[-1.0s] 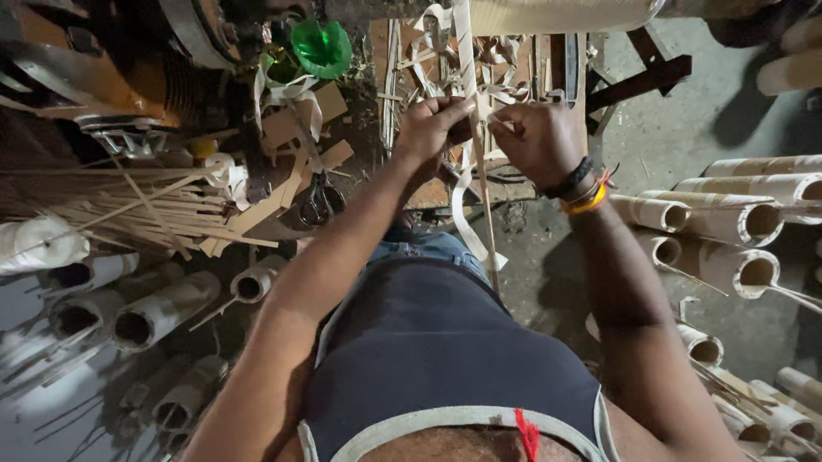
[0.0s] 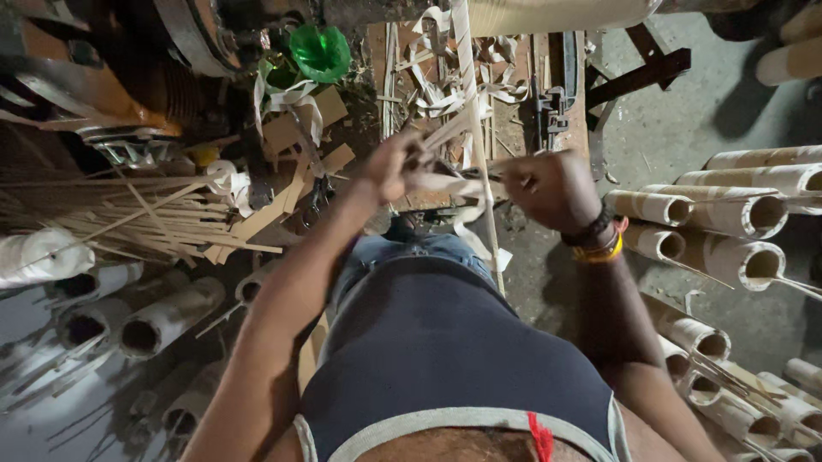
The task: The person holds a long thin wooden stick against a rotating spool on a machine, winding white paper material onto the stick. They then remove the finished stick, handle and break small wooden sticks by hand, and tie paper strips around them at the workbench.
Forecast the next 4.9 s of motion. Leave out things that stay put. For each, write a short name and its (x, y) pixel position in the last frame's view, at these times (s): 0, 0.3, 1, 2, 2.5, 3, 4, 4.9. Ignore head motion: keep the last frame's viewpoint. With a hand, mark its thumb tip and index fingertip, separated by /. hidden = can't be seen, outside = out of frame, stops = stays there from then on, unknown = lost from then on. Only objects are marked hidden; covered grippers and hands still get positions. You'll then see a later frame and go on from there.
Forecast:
long white tape strip: (447, 184) (359, 190) (568, 187) (439, 138) (460, 131) (470, 128) (444, 154) (516, 242)
long thin wooden stick: (479, 148) (468, 141) (466, 102) (451, 148) (464, 144) (477, 145) (457, 133) (455, 160)
left hand: (427, 135)/(440, 142) (302, 255)/(327, 243) (727, 335)/(732, 315) (448, 103)/(446, 106) (463, 117)/(453, 128) (486, 103)/(467, 123) (442, 188)/(435, 199) (454, 103)/(451, 119)
right hand: (501, 174)/(500, 177) (473, 130)/(463, 130) (475, 122)/(456, 131) (461, 130)/(444, 148) (495, 156)/(482, 166) (484, 150)/(474, 147) (443, 144)/(445, 129) (465, 129)/(440, 143)

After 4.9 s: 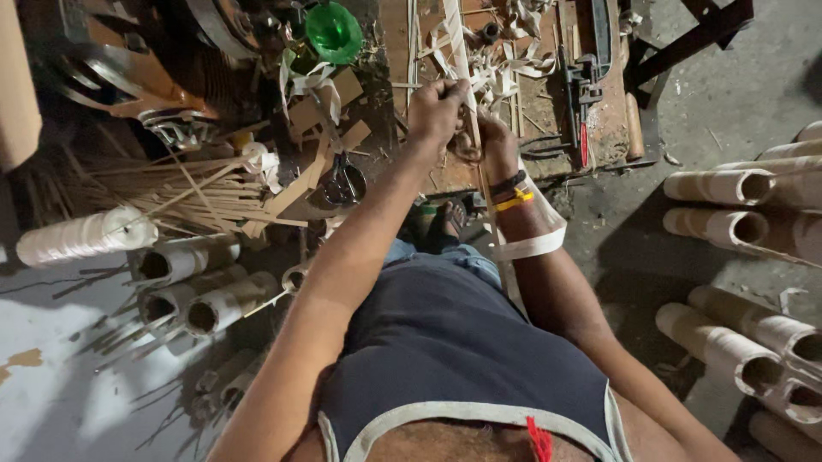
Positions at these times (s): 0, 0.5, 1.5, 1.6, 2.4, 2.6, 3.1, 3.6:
long white tape strip: (542, 216) (453, 175) (449, 136) (453, 134) (472, 185) (497, 188) (530, 171) (527, 198)
long thin wooden stick: (475, 135) (476, 146) (480, 153) (480, 155) (481, 154) (483, 153) (486, 154) (503, 157)
left hand: (470, 77)/(469, 94) (468, 116)/(469, 114) (444, 145)/(437, 158) (450, 151)/(444, 165) (457, 110)/(454, 106) (475, 110)/(474, 116) (483, 112)/(480, 121) (493, 109)/(496, 119)
right hand: (482, 101)/(455, 115) (435, 180)/(416, 185) (475, 146)/(472, 119) (467, 146)/(471, 127) (470, 129)/(478, 119) (489, 137)/(480, 126) (553, 142)/(525, 127) (518, 180)/(521, 172)

